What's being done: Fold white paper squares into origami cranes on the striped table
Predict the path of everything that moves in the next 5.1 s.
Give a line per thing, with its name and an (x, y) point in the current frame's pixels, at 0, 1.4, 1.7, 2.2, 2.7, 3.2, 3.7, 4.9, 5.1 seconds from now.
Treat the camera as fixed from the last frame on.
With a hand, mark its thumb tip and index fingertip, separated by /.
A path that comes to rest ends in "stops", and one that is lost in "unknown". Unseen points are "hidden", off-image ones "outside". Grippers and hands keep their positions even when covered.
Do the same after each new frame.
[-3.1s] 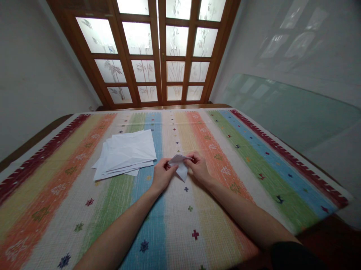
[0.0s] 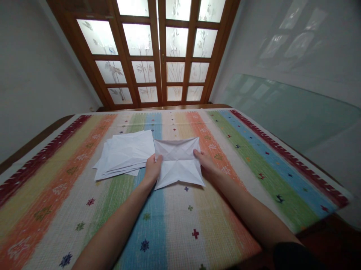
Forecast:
creased white paper square: (178, 162) (180, 176) (181, 177) (180, 168) (136, 149) (135, 147) (120, 146) stops
stack of white paper squares: (126, 154) (126, 154) (126, 154) (126, 154) (126, 154) (118, 158) (116, 154) stops
left hand: (162, 157)/(164, 158) (172, 197)/(175, 196) (172, 196)/(178, 194) (166, 176)/(170, 175) (118, 167)/(124, 164) (156, 161)/(151, 147) (132, 160)/(135, 153) (172, 201)/(173, 169) (172, 202)/(173, 169)
right hand: (191, 149)/(190, 156) (194, 189)/(187, 175) (173, 191)/(172, 166) (195, 163)/(195, 150) (197, 162)/(196, 154) (198, 162)/(196, 156) (198, 163)/(196, 156) (189, 195)/(179, 166) unknown

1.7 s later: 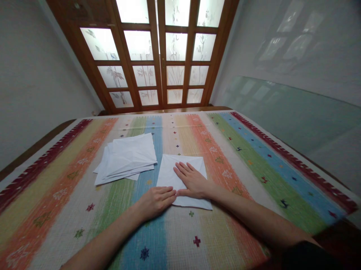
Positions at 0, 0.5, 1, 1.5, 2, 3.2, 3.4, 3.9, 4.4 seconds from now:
creased white paper square: (182, 180) (181, 171) (136, 152) (136, 150) (120, 149) (117, 150) (117, 150) (117, 149) (115, 146)
stack of white paper squares: (127, 158) (127, 158) (127, 158) (117, 161) (116, 157) stops
left hand: (173, 200)/(179, 198) (166, 179)/(171, 178) (118, 170)/(124, 167) (156, 164)/(151, 150) (133, 163)/(135, 156) (172, 205)/(173, 172) (173, 206)/(173, 172) (137, 159)/(124, 149) (121, 158)/(120, 162)
right hand: (174, 194)/(172, 168) (195, 165)/(196, 152) (198, 165)/(197, 156) (198, 165)/(197, 158) (198, 165)/(196, 159) (190, 199)/(180, 169) unknown

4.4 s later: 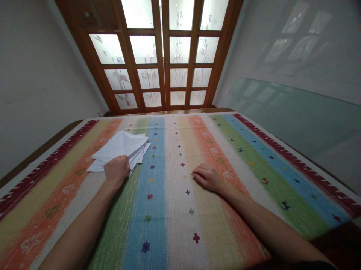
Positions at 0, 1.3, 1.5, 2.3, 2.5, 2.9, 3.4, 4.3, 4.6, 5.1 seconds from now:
creased white paper square: (120, 146) (186, 179) (185, 179) (188, 179) (185, 159) (183, 164) (181, 170) (179, 160) stops
left hand: (125, 158)/(124, 162) (191, 191)/(185, 171) (184, 195)/(177, 168) (174, 190)/(169, 164) (169, 171)/(162, 151) (155, 168)/(158, 170) (164, 189)/(171, 176) (181, 169)/(180, 156) (181, 168)/(178, 155) (173, 166)/(167, 153)
right hand: (194, 175)/(192, 177) (186, 177)/(183, 162) (190, 184)/(189, 164) (200, 166)/(195, 155) (200, 153)/(200, 152) (203, 158)/(201, 162) (201, 178)/(192, 171) (188, 163)/(179, 155) (179, 167)/(178, 155) (190, 169)/(192, 154)

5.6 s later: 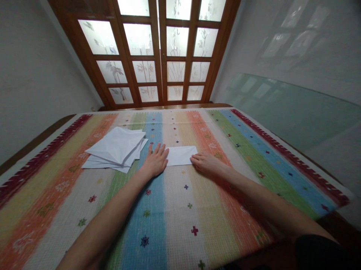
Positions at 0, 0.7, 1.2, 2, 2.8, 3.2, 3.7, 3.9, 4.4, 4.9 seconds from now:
creased white paper square: (180, 155) (170, 159) (168, 156) (169, 151) (175, 159) (177, 158) (178, 158) (178, 149) (180, 153) (179, 156)
left hand: (167, 160)/(168, 150) (173, 172)/(173, 172) (169, 165)/(171, 159) (171, 162)/(175, 161) (172, 165)/(174, 158) (175, 166)/(177, 156) (175, 168)/(174, 164) (171, 157)/(172, 160) (179, 158)/(170, 147) unknown
right hand: (194, 164)/(192, 163) (186, 173)/(182, 171) (185, 161)/(185, 156) (197, 158)/(196, 144) (187, 166)/(183, 167) (184, 159)/(184, 154) (197, 158)/(197, 151) (201, 155)/(200, 144) (182, 154)/(182, 156) (180, 157)/(178, 151)

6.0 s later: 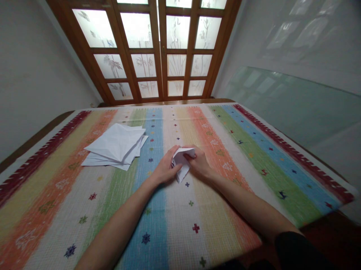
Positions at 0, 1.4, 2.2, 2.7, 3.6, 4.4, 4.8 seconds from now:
left hand: (180, 165)/(181, 147) (176, 179)/(177, 154) (178, 182)/(178, 166) (177, 174)/(178, 174) (178, 170)/(181, 169) (176, 171)/(179, 171) (176, 171)/(177, 165)
right hand: (185, 154)/(181, 149) (181, 184)/(182, 166) (193, 167)/(185, 166) (187, 176)/(186, 170) (192, 166)/(196, 168) (186, 154)/(183, 150) (188, 169)/(183, 164)

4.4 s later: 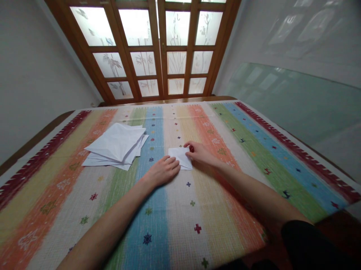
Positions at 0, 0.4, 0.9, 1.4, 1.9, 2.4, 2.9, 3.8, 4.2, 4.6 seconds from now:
left hand: (177, 170)/(180, 170) (177, 170)/(178, 164) (175, 174)/(178, 162) (177, 172)/(179, 162) (177, 174)/(180, 165) (178, 174)/(181, 165) (176, 173)/(179, 162) (178, 177)/(176, 152) (176, 173)/(173, 170) (179, 172)/(171, 171)
right hand: (187, 153)/(184, 149) (189, 169)/(184, 163) (188, 166)/(184, 168) (181, 160)/(185, 162) (185, 157)/(189, 156) (188, 161)/(183, 154) (180, 183)/(177, 170) (186, 164)/(182, 168) (189, 155)/(184, 160) (192, 160)/(184, 156)

